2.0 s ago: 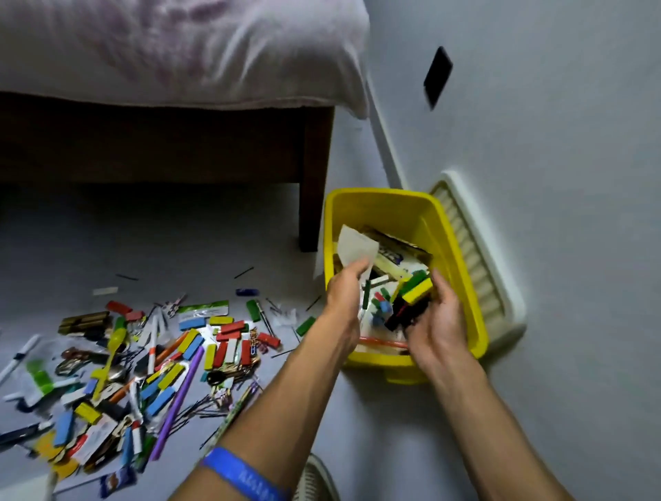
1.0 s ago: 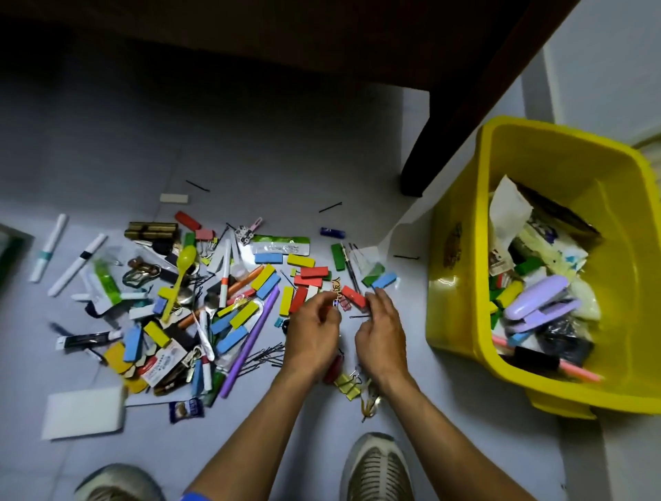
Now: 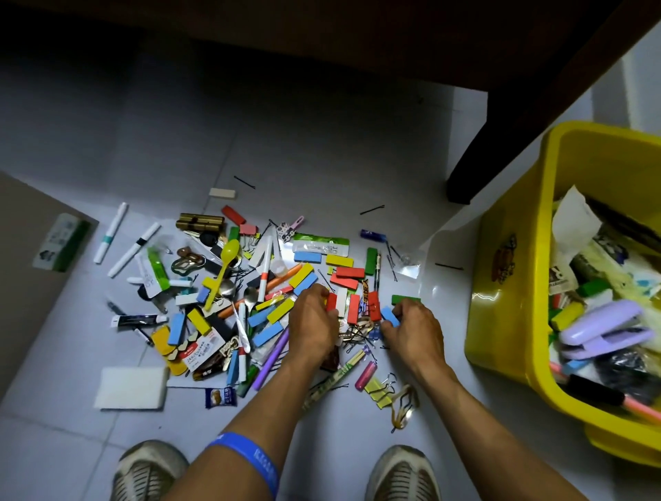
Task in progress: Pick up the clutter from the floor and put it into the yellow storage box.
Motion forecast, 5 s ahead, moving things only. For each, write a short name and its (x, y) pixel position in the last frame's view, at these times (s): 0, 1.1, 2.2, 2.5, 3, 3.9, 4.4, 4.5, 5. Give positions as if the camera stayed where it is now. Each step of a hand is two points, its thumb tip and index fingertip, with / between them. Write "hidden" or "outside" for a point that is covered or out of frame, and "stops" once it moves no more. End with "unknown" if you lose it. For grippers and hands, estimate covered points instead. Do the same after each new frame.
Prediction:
green block: (405, 300) (390, 322) (405, 323) (393, 311) (374, 310) (334, 308) hidden hidden hidden
blue block: (389, 317) (397, 326) (402, 293) (404, 284) hidden hidden (296, 309) (287, 315) (262, 319)
green block: (371, 261) (371, 261) (371, 261) (371, 261) (371, 261) (371, 261) (369, 261) (364, 265) (328, 294)
handful of colored blocks: hidden (324, 298) (348, 304) (340, 303) (293, 298) (317, 293) (300, 309) (289, 311) (265, 322)
left hand: (333, 308)/(328, 293) (331, 300)/(316, 297) (357, 301)/(336, 304) (348, 298)/(337, 299) (293, 277)/(315, 277) (313, 266)/(338, 264) (284, 270)/(313, 279) (268, 276)/(303, 286) (252, 287)/(275, 295)
right hand: (384, 317)/(393, 314) (380, 308)/(376, 303) (392, 295)/(388, 295) (369, 277)/(371, 273) (331, 283)/(342, 263) (321, 276)/(313, 270) (363, 263)/(365, 246) (360, 269)/(361, 251) (326, 297)/(322, 278)

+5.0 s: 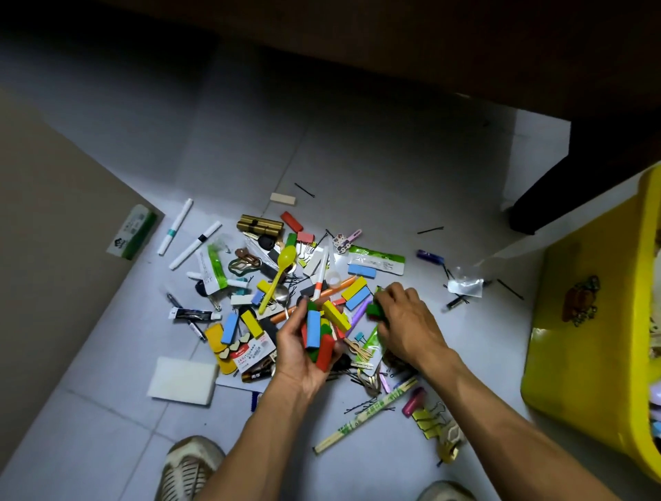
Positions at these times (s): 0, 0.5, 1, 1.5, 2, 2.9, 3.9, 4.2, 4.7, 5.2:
blue block: (313, 329) (301, 327) (290, 330) (292, 335) (286, 331) (287, 330) (287, 331) (361, 314) outside (649, 362)
green block: (375, 310) (342, 292) hidden hidden hidden hidden hidden hidden hidden hidden
handful of colored blocks: (324, 335) (313, 334) (301, 336) (303, 341) (297, 339) (298, 337) (298, 339) (374, 329) outside outside
handful of red and yellow blocks: hidden hidden (350, 294) (350, 302) (350, 311) (353, 304) (342, 340) (432, 325) outside outside
left hand: (315, 298)/(337, 308) (295, 299)/(318, 301) (284, 303)/(307, 303) (285, 309)/(307, 309) (278, 307)/(302, 308) (281, 306)/(304, 308) (280, 306)/(302, 308) (369, 293)/(392, 301) outside (427, 367)/(435, 366)
right hand: (381, 316)/(376, 295) (351, 296)/(346, 278) (345, 301)/(354, 285) (358, 304)/(357, 286) (341, 310)/(350, 309) (349, 312)/(354, 308) (334, 343)/(338, 340) (425, 316)/(418, 318) outside (508, 401)/(485, 405)

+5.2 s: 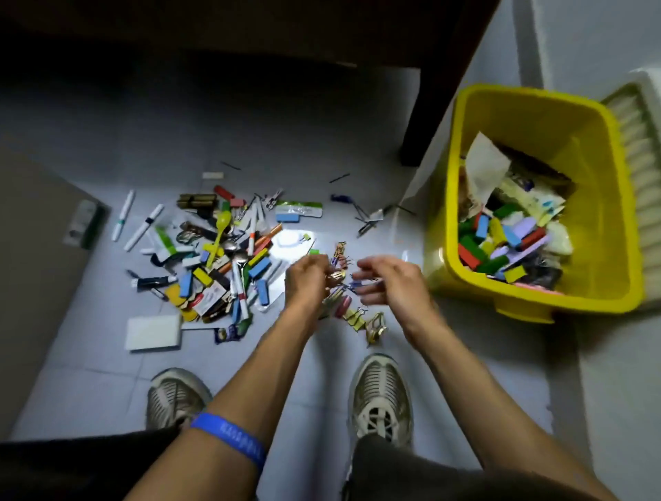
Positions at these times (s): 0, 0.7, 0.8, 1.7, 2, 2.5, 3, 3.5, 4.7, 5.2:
purple straw: (271, 309) (271, 309) (271, 309) (271, 309) (271, 309) (288, 286) (289, 269) (296, 270) (312, 275) (497, 193)
wrapped chopsticks: (313, 319) (323, 307) (325, 305) (318, 339) (311, 335) (271, 290) (263, 322) (265, 319) (291, 284) (472, 210)
gold hair clip: (376, 327) (376, 301) (374, 302) (323, 292) (293, 304) hidden hidden hidden hidden hidden
yellow binder clips: (355, 319) (355, 319) (355, 319) (304, 286) (281, 284) hidden hidden hidden hidden hidden
pink battery: (343, 307) (343, 307) (343, 307) (343, 307) (343, 307) (343, 307) (343, 307) hidden hidden (549, 203)
left hand: (326, 262)/(333, 261) (306, 307)/(302, 292) (318, 313)/(315, 292) (312, 278)/(326, 284) (293, 281)/(303, 282) (279, 291)/(271, 288) (284, 292)/(274, 285) (290, 294)/(278, 289) (318, 256)/(310, 267) (531, 164)/(522, 175)
right hand: (372, 262)/(358, 268) (369, 304)/(368, 307) (366, 307)/(364, 303) (310, 299)/(302, 289) (318, 298)/(301, 284) (330, 298)/(323, 285) (341, 293)/(337, 285) (328, 306)/(330, 301) (355, 251)/(362, 265) (552, 182)/(533, 174)

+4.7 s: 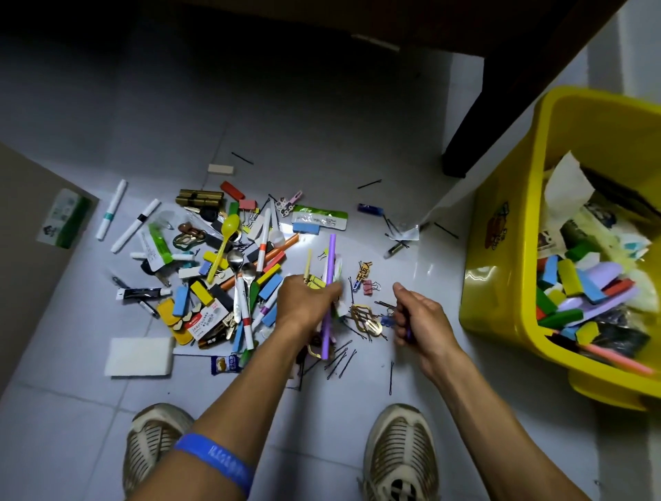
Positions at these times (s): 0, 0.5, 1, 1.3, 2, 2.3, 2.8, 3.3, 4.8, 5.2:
purple straw: (328, 296) (580, 230) (656, 248) stops
wrapped chopsticks: (306, 310) (554, 260) (552, 279) (551, 289) stops
orange straw: (281, 248) (281, 248) (281, 248) (281, 248) (281, 248) (281, 248) (281, 248) (281, 248) hidden (577, 329)
white marker with red band: (264, 242) (264, 242) (264, 242) (264, 242) (264, 242) (264, 242) (264, 242) (264, 242) (584, 144) (620, 189)
blue battery: (370, 210) (370, 210) (370, 210) (370, 210) (370, 210) (370, 210) (381, 211) (321, 231) hidden hidden
green and white sachet: (320, 217) (320, 217) (320, 217) (320, 217) (320, 217) (320, 217) (320, 217) (294, 221) hidden hidden
left hand: (342, 284)/(331, 295) outside (510, 226)/(524, 218) (367, 254)/(373, 242) (344, 253)/(352, 246) (335, 250)/(343, 243) (239, 258)/(225, 243) (252, 243)/(213, 231) (608, 176)/(648, 167) (641, 185)/(640, 195)
right hand: (391, 285)/(399, 305) outside (541, 242)/(528, 212) (408, 256)/(400, 231) (378, 261)/(370, 244) (424, 253)/(438, 235) (331, 237)/(344, 205) (300, 223)/(318, 200) (637, 196)/(629, 181) outside

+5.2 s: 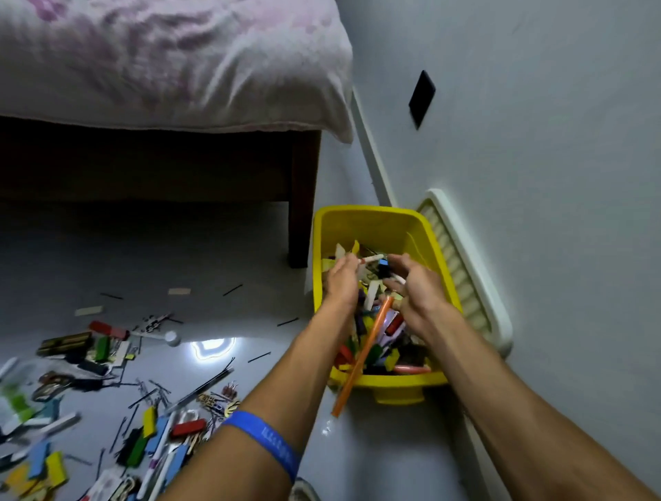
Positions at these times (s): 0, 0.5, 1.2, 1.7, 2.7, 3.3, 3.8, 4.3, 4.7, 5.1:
orange straw: (362, 356) (360, 363) (338, 303) hidden hidden hidden hidden hidden hidden hidden
white marker with red band: (372, 258) (359, 264) (359, 264) hidden hidden hidden hidden hidden hidden hidden
brass lock cylinder: (66, 344) (66, 344) (66, 344) (66, 344) (66, 344) (164, 361) (202, 389) (202, 389) (187, 393) (210, 366)
white marker with teal band: (6, 369) (6, 369) (6, 369) (6, 369) (49, 342) (53, 372) (64, 385) stops
white marker with black band: outside outside outside outside hidden (40, 377) (56, 391) stops
red block: (102, 327) (102, 327) (102, 327) (102, 327) (102, 327) (102, 327) (112, 350) (105, 386) (73, 416) (35, 453)
cream block: (89, 311) (89, 311) (89, 311) (89, 311) (89, 311) (89, 311) (100, 335) hidden hidden hidden
left hand: (351, 260)/(362, 263) (339, 330)/(344, 318) (190, 351)/(193, 335) (149, 358)/(152, 342) (49, 342)/(16, 332) (93, 350)/(96, 346) (107, 351)/(105, 327) (106, 388)/(101, 382) (76, 434)/(85, 424) (45, 425)/(45, 431)
right hand: (400, 259)/(385, 256) (357, 344)/(375, 337) (215, 357)/(214, 343) (185, 359)/(206, 337) (122, 318)/(126, 291) (152, 356)/(152, 349) (104, 320)/(104, 299) (154, 391)/(151, 373) (134, 400)/(120, 382) (138, 388)/(133, 389)

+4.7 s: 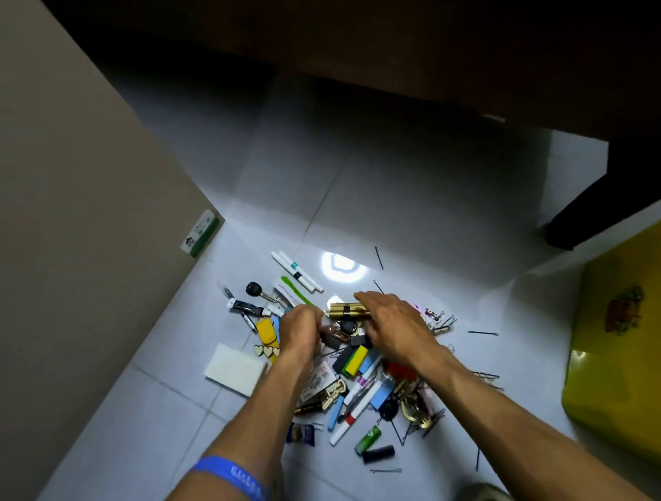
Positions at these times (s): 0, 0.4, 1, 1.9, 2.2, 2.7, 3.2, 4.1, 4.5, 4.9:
brass lock cylinder: (348, 309) (372, 295) (367, 292) (357, 287) hidden hidden hidden outside outside outside
white marker with teal band: (299, 271) (299, 271) (298, 263) (334, 279) (407, 291) (401, 299) (358, 307) outside outside outside
red block: (311, 302) (285, 319) hidden hidden hidden hidden hidden hidden hidden hidden
white marker with green band: (306, 328) (306, 328) (306, 328) (312, 335) (307, 315) (324, 350) (304, 335) outside outside outside
green utensil in clear wrapper: (295, 291) (295, 291) (283, 284) (305, 280) (369, 294) (380, 303) (357, 293) outside hidden hidden
left hand: (320, 324)/(326, 318) (297, 301)/(297, 307) (247, 308)/(231, 305) (287, 321)/(297, 309) (295, 327)/(292, 322) (319, 352)/(308, 344) (311, 329)/(310, 341) outside (587, 301)/(603, 311) (359, 363)/(362, 353)
right hand: (366, 317)/(356, 293) (367, 306)/(360, 304) (294, 277)/(299, 263) (317, 293)/(323, 298) (369, 316)/(377, 313) (379, 312)/(391, 308) (366, 313)/(369, 305) outside outside (427, 373)/(418, 362)

